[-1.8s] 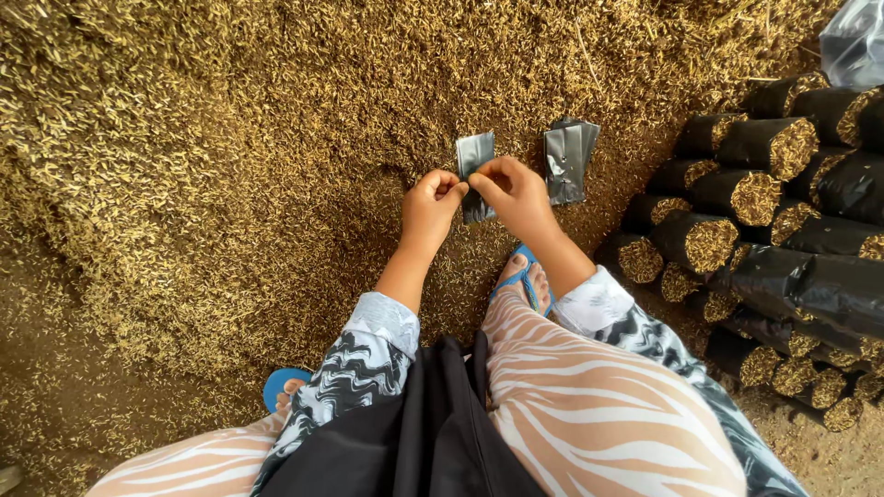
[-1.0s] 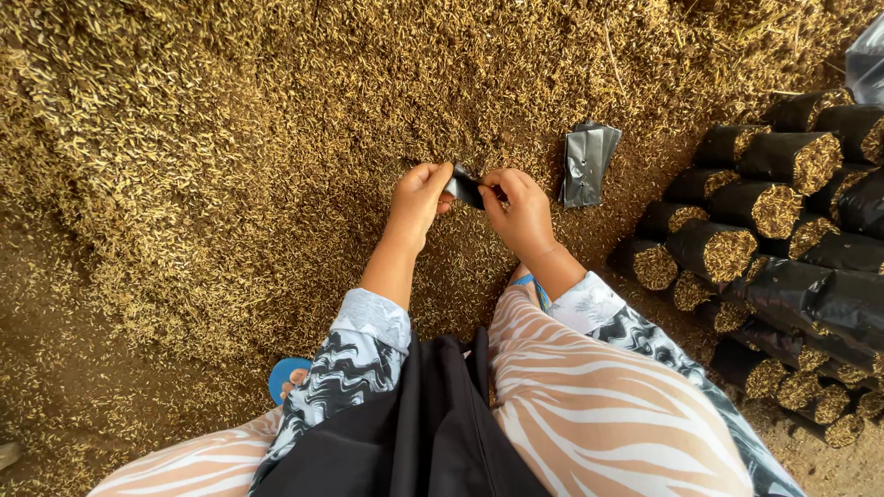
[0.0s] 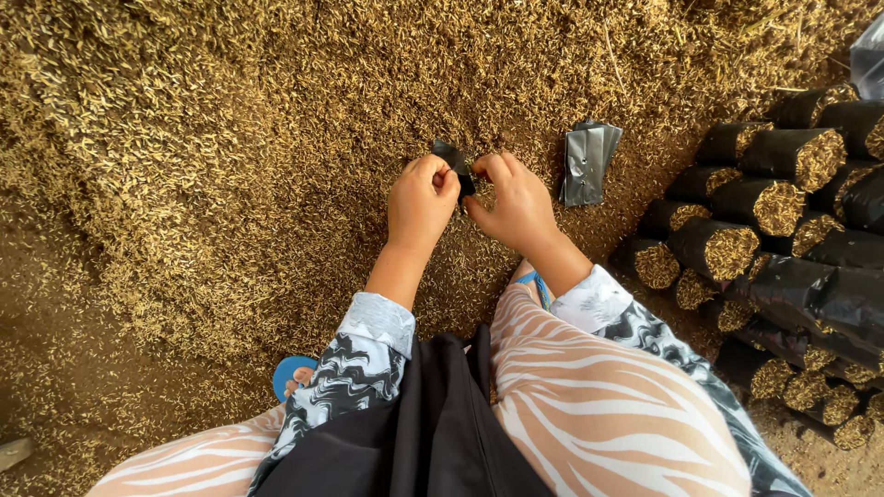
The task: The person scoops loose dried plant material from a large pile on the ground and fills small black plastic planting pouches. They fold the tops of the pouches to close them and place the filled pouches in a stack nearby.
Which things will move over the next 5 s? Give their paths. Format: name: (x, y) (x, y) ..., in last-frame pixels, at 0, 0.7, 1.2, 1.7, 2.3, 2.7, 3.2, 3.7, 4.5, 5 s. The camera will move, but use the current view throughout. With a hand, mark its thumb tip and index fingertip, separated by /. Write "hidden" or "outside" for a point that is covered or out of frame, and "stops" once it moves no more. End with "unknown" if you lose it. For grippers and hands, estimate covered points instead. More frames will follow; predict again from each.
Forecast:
small black plastic planting pouch: (456, 168) (468, 176) (464, 152) (485, 150) (450, 150) (462, 168) (486, 173) (493, 147) (439, 191) (402, 183)
left hand: (452, 176)/(443, 179) (462, 187)/(443, 179) (443, 179)/(427, 173) (445, 165)/(434, 146) (409, 163)/(409, 164) (423, 166)/(421, 167) (452, 173)/(451, 159) (436, 166)/(439, 167) (413, 173)/(410, 174) (402, 193)/(395, 184)
right hand: (471, 198)/(479, 168) (487, 170)/(494, 163) (491, 158)/(497, 139) (504, 149)/(503, 131) (518, 125)/(522, 122) (480, 143)/(490, 151) (497, 142)/(482, 159) (482, 170)/(479, 160) (466, 175)/(431, 172) (408, 170)/(383, 171)

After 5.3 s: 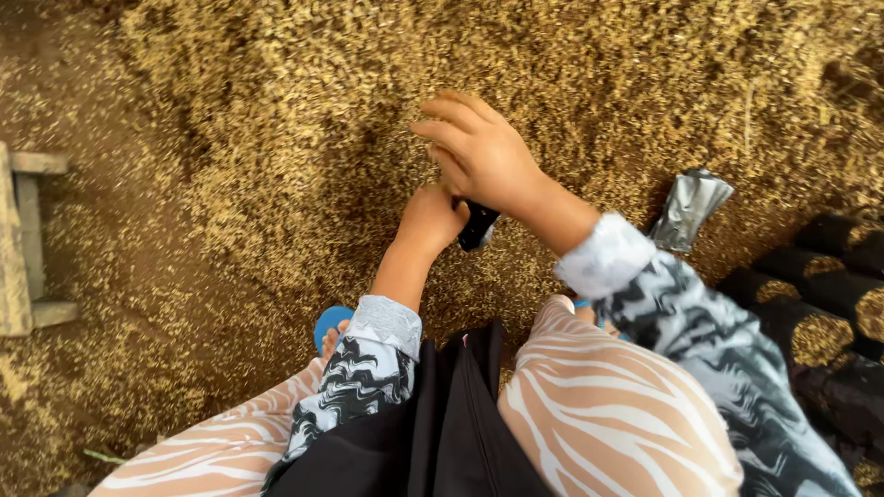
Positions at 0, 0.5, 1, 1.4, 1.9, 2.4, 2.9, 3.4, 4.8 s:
small black plastic planting pouch: (477, 225) (419, 205) (386, 153) (408, 153) (433, 158) (466, 181) (495, 204) (498, 202) (506, 202)
left hand: (462, 207)/(455, 192) (392, 193)/(387, 184) (357, 147)/(357, 146) (381, 144)/(381, 144) (408, 150)/(406, 149) (443, 172)/(440, 171) (480, 191)/(472, 189) (483, 189)/(476, 190) (496, 186)/(488, 181)
right hand: (435, 153)/(421, 127) (422, 160)/(398, 133) (444, 184)/(457, 182) (460, 184)/(450, 161) (465, 242)/(436, 229) (516, 176)/(496, 160) (588, 121)/(599, 83) (608, 120)/(622, 94) (534, 162)/(535, 148)

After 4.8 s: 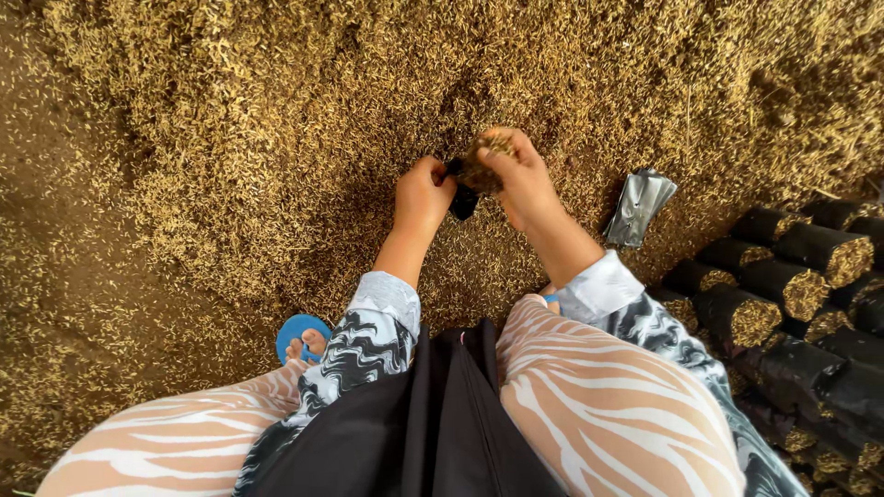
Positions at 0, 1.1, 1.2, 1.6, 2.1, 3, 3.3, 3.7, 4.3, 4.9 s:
left hand: (452, 178)/(443, 173) (446, 180)/(437, 183) (447, 178)/(439, 180) (450, 181)/(445, 174) (453, 181)/(450, 179) (448, 181)/(440, 178) (445, 208)/(437, 210) (450, 181)/(441, 172) (441, 203)/(431, 201) (438, 190)/(433, 197)
right hand: (485, 151)/(486, 138) (500, 178)/(495, 151) (507, 179)/(500, 157) (499, 152)/(496, 146) (482, 226)/(460, 184) (472, 200)/(495, 187) (475, 176)/(476, 158) (489, 200)/(484, 173) (475, 172)/(468, 165) (481, 211)/(462, 199)

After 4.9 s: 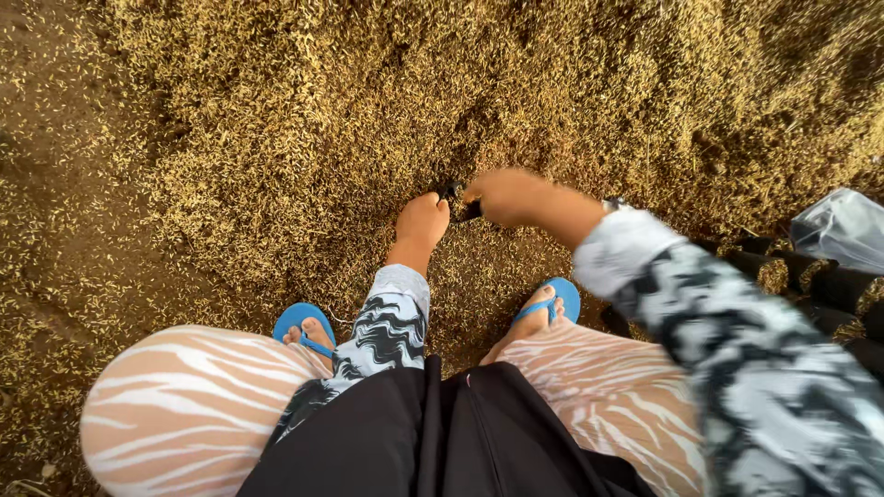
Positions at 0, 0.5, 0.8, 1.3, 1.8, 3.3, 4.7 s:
left hand: (443, 200)/(437, 208) (440, 197)/(436, 208) (445, 204)/(439, 213) (436, 191)/(433, 197) (402, 206)/(399, 213) (463, 203)/(454, 216) (474, 213)/(464, 215)
right hand: (489, 206)/(470, 200) (465, 226)/(450, 198) (464, 229)/(453, 198) (469, 205)/(460, 195) (442, 291)/(433, 284) (488, 184)/(491, 174) (486, 192)/(478, 177)

